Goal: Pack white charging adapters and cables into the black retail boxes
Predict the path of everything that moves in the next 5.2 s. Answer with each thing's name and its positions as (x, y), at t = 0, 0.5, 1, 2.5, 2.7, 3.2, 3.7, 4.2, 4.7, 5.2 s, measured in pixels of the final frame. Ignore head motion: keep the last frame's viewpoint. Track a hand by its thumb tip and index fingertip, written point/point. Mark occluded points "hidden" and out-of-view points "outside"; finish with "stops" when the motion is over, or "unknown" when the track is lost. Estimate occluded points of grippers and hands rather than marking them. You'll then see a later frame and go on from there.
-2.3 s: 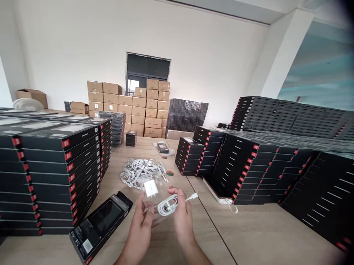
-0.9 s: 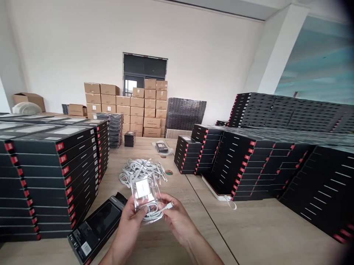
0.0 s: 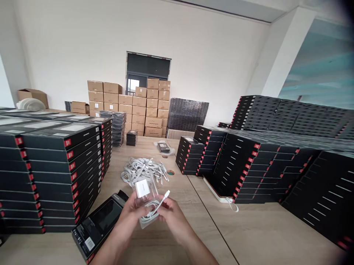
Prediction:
clear plastic tray with white adapter: (146, 200) (142, 200) (148, 205) (143, 207) (142, 208) (143, 208) (145, 211) (159, 208) (157, 187) (154, 193)
coiled white cable: (150, 211) (147, 211) (152, 216) (146, 221) (144, 222) (143, 222) (144, 226) (154, 219) (147, 191) (145, 199)
black retail box: (100, 224) (100, 224) (100, 224) (100, 224) (100, 224) (100, 224) (100, 224) (114, 212) (125, 219) (122, 215)
left hand: (152, 205)/(150, 192) (143, 198)/(141, 181) (151, 204)/(147, 185) (142, 211)/(142, 186) (144, 210)/(144, 187) (141, 213)/(146, 190) (141, 212)/(144, 193) (132, 206)/(127, 190) (134, 220)/(139, 190) (133, 216)/(140, 183)
right hand: (153, 204)/(150, 195) (158, 198)/(157, 193) (159, 194)/(167, 196) (158, 204)/(147, 189) (154, 203)/(147, 188) (147, 225)/(145, 201) (146, 220)/(146, 202) (173, 187)/(170, 185) (175, 188)/(177, 178) (172, 191)/(171, 178)

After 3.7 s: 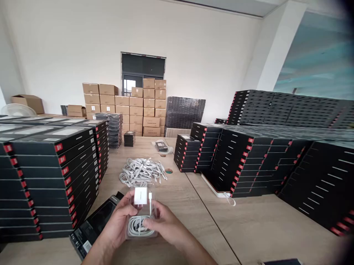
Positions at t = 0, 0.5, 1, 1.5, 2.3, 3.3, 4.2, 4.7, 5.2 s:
clear plastic tray with white adapter: (142, 211) (156, 207) (153, 186) (150, 192) (157, 202) (147, 216) (148, 214) (152, 207) outside
coiled white cable: (141, 225) (151, 217) (144, 190) (141, 199) hidden hidden hidden hidden hidden
black retail box: (95, 226) (111, 213) (122, 219) (118, 215) (138, 216) (147, 215) (147, 216) (151, 215) outside
left hand: (137, 212)/(140, 192) (130, 206)/(125, 191) (132, 220)/(136, 190) (130, 216)/(136, 183) (140, 227)/(146, 186) (138, 202)/(139, 201) (139, 205)/(143, 190) (150, 236)/(148, 200) outside
right hand: (143, 219)/(143, 201) (169, 185)/(167, 183) (171, 186)/(173, 176) (168, 189)/(167, 176) (156, 216)/(154, 199) (161, 202)/(160, 204) (160, 199)/(156, 196) (169, 190)/(165, 188) (153, 199)/(150, 202)

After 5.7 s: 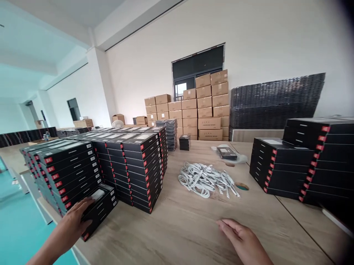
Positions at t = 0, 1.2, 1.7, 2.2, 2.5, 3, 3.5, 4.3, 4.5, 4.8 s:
black retail box: (279, 146) (279, 146) (279, 146) (279, 146) (279, 146) (229, 162) (202, 211) (193, 216) (194, 218) (189, 212)
clear plastic tray with white adapter: hidden hidden hidden hidden hidden (229, 159) (200, 208) hidden hidden hidden
left hand: (86, 216)/(93, 200) (83, 220)/(73, 208) (82, 219)/(70, 209) unknown

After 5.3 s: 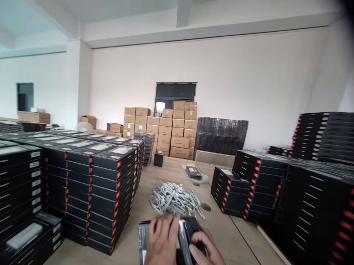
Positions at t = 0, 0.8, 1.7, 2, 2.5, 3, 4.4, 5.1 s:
black retail box: (166, 241) (135, 249) stops
coiled white cable: hidden hidden (185, 252) (186, 247) (191, 257) (186, 252) (174, 235) outside
left hand: (177, 248)/(178, 214) outside (180, 232)/(182, 238) (184, 249)/(187, 241) (190, 249)/(192, 260) (185, 244)/(185, 261) (181, 242)/(178, 254) outside
right hand: (192, 241)/(193, 243) (200, 235)/(198, 238) (202, 232)/(196, 227) (196, 232)/(189, 233) (200, 236)/(192, 225) (190, 258)/outside (193, 236)/(189, 235) (204, 233)/(195, 220)

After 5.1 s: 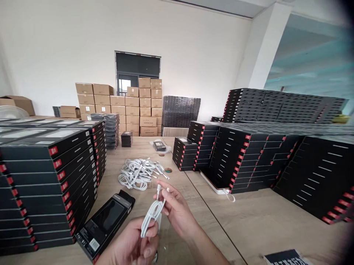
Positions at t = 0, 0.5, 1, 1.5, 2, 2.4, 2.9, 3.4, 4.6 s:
coiled white cable: (153, 215) (154, 206) (156, 207) (153, 202) (161, 206) (153, 199) (153, 205) (151, 205) (148, 202)
left hand: (155, 218)/(150, 233) (150, 202)/(151, 214) (149, 208)/(155, 217) (148, 205)/(151, 213) (155, 207)/(162, 215) (149, 212)/(156, 202) (154, 205)/(155, 210) (155, 213)/(152, 214) (154, 208)/(151, 212)
right hand: (162, 188)/(157, 181) (172, 180)/(165, 184) unknown

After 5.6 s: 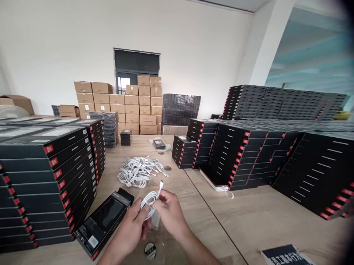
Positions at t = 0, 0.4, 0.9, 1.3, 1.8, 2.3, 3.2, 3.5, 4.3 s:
clear plastic tray with white adapter: (153, 235) (153, 235) (157, 223) (147, 192) (141, 190) (143, 195) (141, 193) (139, 192) (131, 202)
coiled white cable: (149, 204) (168, 198) (175, 197) (162, 197) (153, 199) (153, 208) (152, 205) (148, 205) (143, 211)
left hand: (152, 202)/(152, 212) (146, 205)/(146, 210) (143, 227)/(146, 227) (151, 201)/(145, 190) (146, 197)/(143, 190) (150, 200)/(149, 192) (149, 199)/(150, 192) (146, 196)/(146, 192) (136, 196)/(131, 178)
right hand: (152, 200)/(150, 199) (168, 181)/(167, 183) (178, 176)/(176, 182) (171, 182)/(163, 180) (156, 192)/(154, 178) (151, 210)/(150, 198) (156, 193)/(155, 192) (150, 193)/(148, 192) (155, 190)/(156, 189)

